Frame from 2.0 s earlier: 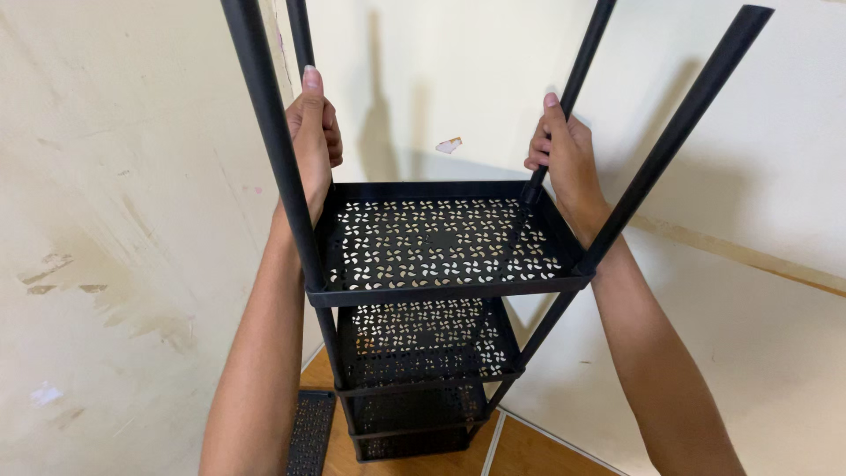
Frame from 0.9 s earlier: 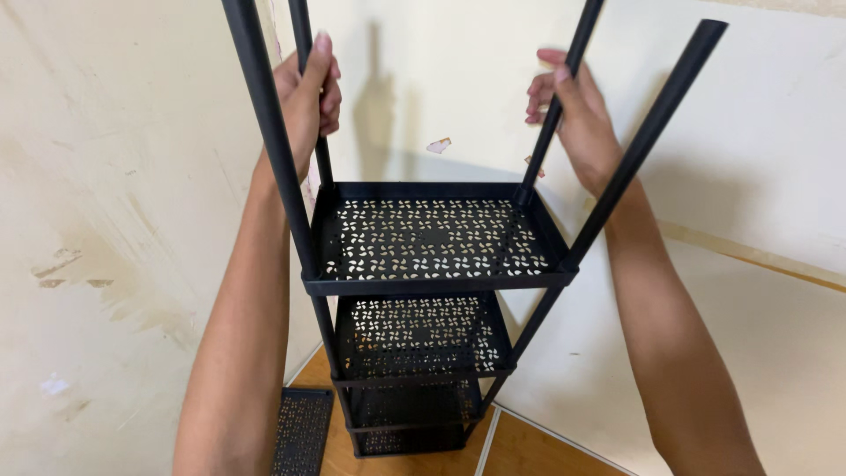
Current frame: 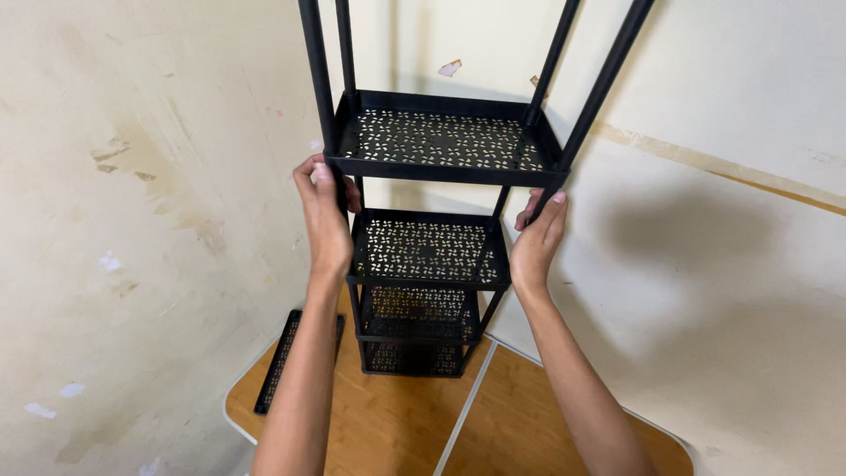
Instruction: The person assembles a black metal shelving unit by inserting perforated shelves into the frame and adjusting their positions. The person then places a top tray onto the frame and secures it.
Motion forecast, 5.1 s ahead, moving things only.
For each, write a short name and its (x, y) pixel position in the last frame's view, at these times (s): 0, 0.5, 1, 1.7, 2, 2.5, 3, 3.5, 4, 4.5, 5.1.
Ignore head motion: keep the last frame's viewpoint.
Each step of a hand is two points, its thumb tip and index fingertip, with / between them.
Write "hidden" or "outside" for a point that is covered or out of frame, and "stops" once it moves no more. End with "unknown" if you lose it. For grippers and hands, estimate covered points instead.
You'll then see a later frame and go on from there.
left hand: (324, 166)/(335, 157) (330, 171)/(343, 210) (358, 211)/(357, 249) (341, 180)/(332, 167) (357, 164)/(359, 146) (355, 164)/(357, 148) (359, 158)/(363, 149) (340, 140)/(346, 135) (334, 150)/(342, 144) (315, 152)/(344, 159) (345, 73)/(354, 71)
right hand: (566, 192)/(531, 196) (576, 185)/(540, 212) (526, 216)/(519, 242) (515, 177)/(506, 169) (505, 181)/(503, 168) (507, 182)/(503, 171) (591, 142)/(571, 108) (556, 149)/(552, 141) (560, 160)/(555, 149) (579, 110)/(568, 92) (537, 110)/(525, 86)

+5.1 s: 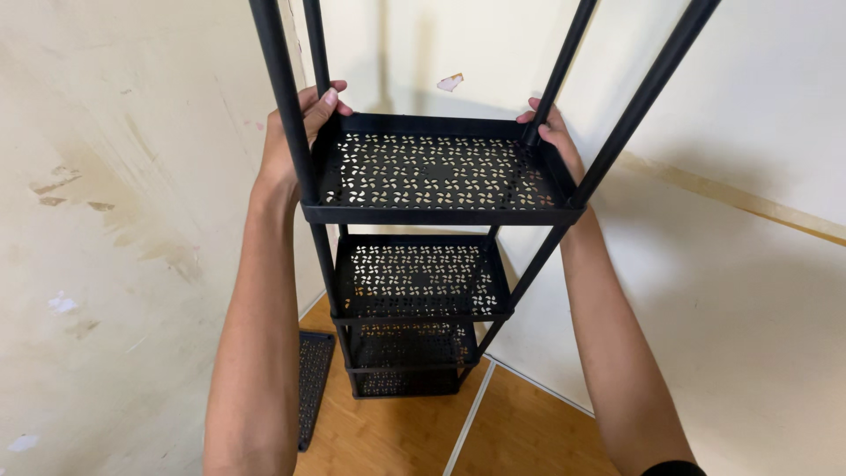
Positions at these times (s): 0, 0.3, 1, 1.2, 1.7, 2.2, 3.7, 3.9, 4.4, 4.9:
black tiered shelving rack: (420, 272) (420, 273) (421, 286) (431, 302) (430, 307) (427, 303) (430, 280) (429, 282) (426, 286) (424, 272)
left hand: (335, 94)/(345, 90) (338, 99)/(344, 103) (271, 30)/(287, 22) outside outside outside (324, 240)/(348, 269) (319, 239)/(340, 275) (331, 267)/(348, 293) (340, 292)/(331, 295)
right hand: (543, 132)/(529, 105) (544, 135)/(528, 109) outside outside outside outside/(683, 6) (536, 243)/(527, 268) (535, 245)/(531, 273) (529, 265)/(517, 284) (508, 292)/(498, 298)

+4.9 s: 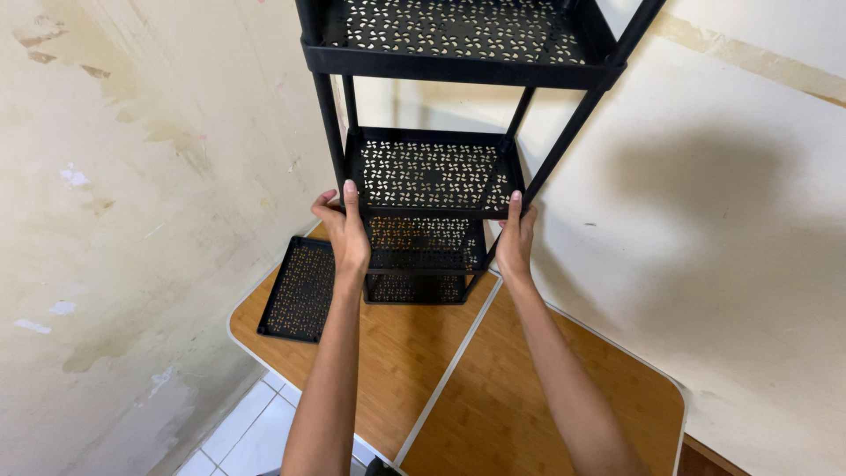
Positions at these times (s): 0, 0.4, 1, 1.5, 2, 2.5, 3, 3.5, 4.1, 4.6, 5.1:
black tiered shelving rack: (432, 172) (430, 173) (429, 172) (439, 171) (447, 180) (445, 191) (454, 182) (454, 170) (452, 171) (453, 174) (445, 172)
left hand: (344, 183)/(336, 190) (345, 194)/(353, 227) (348, 194)/(353, 226) (343, 117)/(347, 120) (330, 80)/(354, 125) outside outside outside outside outside outside
right hand: (519, 197)/(508, 205) (519, 198)/(506, 230) (516, 197)/(507, 224) (553, 137)/(547, 133) (564, 111)/(567, 152) (705, 17)/(670, 10) outside outside outside outside outside

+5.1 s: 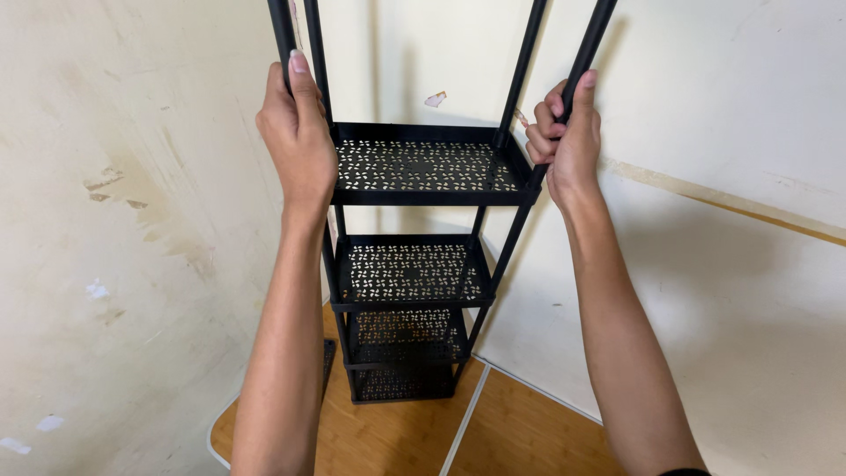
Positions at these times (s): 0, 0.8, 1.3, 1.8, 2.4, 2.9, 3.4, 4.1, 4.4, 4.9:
left hand: (295, 63)/(317, 108) (445, 149)/(422, 173) (443, 152)/(425, 173) (442, 152)/(425, 174) (444, 153)/(430, 172) (449, 155)/(433, 172) (344, 184)/(312, 171) (303, 184)/(336, 225) (333, 215)/(347, 216) (337, 209)/(347, 245)
right hand: (599, 74)/(559, 115) (521, 208)/(507, 205) (500, 204)/(521, 231) (502, 216)/(505, 244) (490, 246)/(493, 272) (526, 221)/(536, 217) (407, 169)/(418, 163) (403, 174)/(411, 161) (410, 168)/(417, 164) (409, 173)/(421, 171)

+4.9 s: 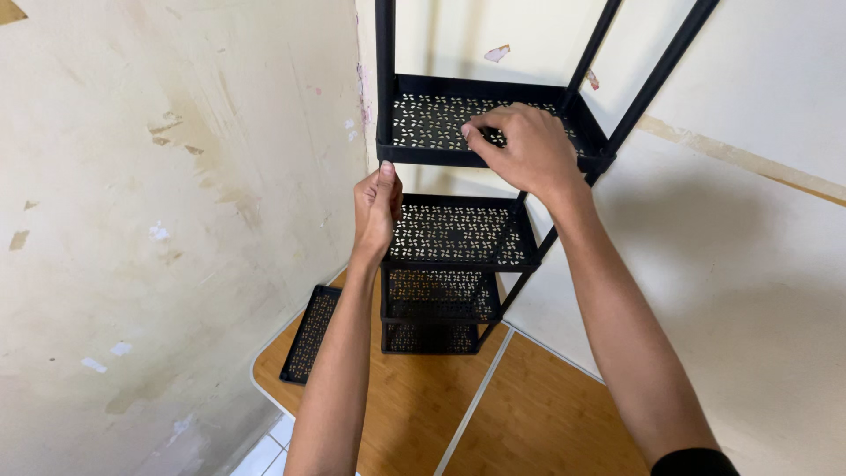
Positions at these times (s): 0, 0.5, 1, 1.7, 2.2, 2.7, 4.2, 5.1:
left hand: (384, 165)/(390, 204) (383, 169)/(396, 194) (379, 193)/(390, 220) (382, 193)/(383, 230) (381, 194)/(385, 230) (380, 197)/(385, 232) (386, 150)/(394, 189) (388, 177)/(395, 209)
right hand: (468, 132)/(477, 131) (469, 164)/(482, 126) (460, 160)/(485, 126) (464, 162)/(485, 126) (462, 161)/(483, 128) (464, 165)/(485, 130) (465, 157)/(488, 130) (462, 155)/(489, 127)

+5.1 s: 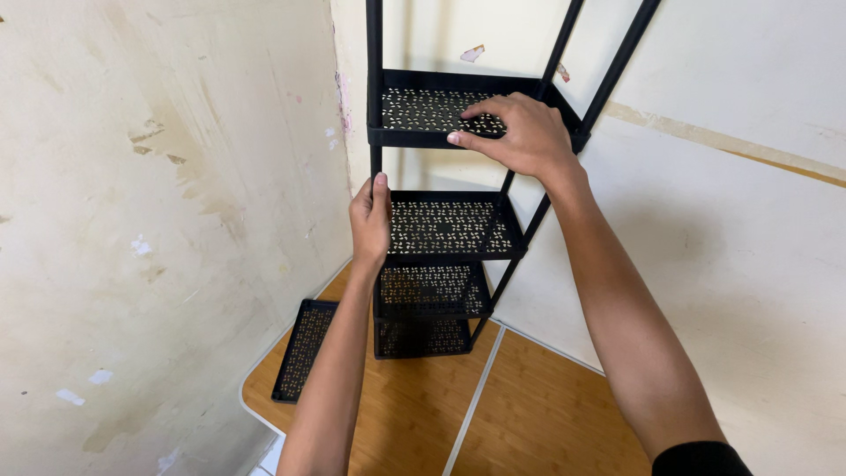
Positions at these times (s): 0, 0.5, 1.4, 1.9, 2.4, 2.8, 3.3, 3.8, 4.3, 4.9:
black tiered shelving rack: (446, 223) (442, 222) (455, 226) (463, 230) (463, 231) (461, 230) (466, 216) (463, 227) stops
left hand: (379, 177)/(387, 208) (372, 181)/(382, 207) (386, 73)/(352, 54) (350, 17)/(365, 81) outside/(375, 52) outside outside outside outside outside/(378, 63)
right hand: (448, 149)/(471, 122) (446, 153)/(467, 123) (445, 150)/(466, 121) (449, 151)/(465, 125) (448, 153)/(463, 121) (453, 138)/(463, 119) (482, 93)/(483, 75) outside outside (620, 59)/(585, 91)

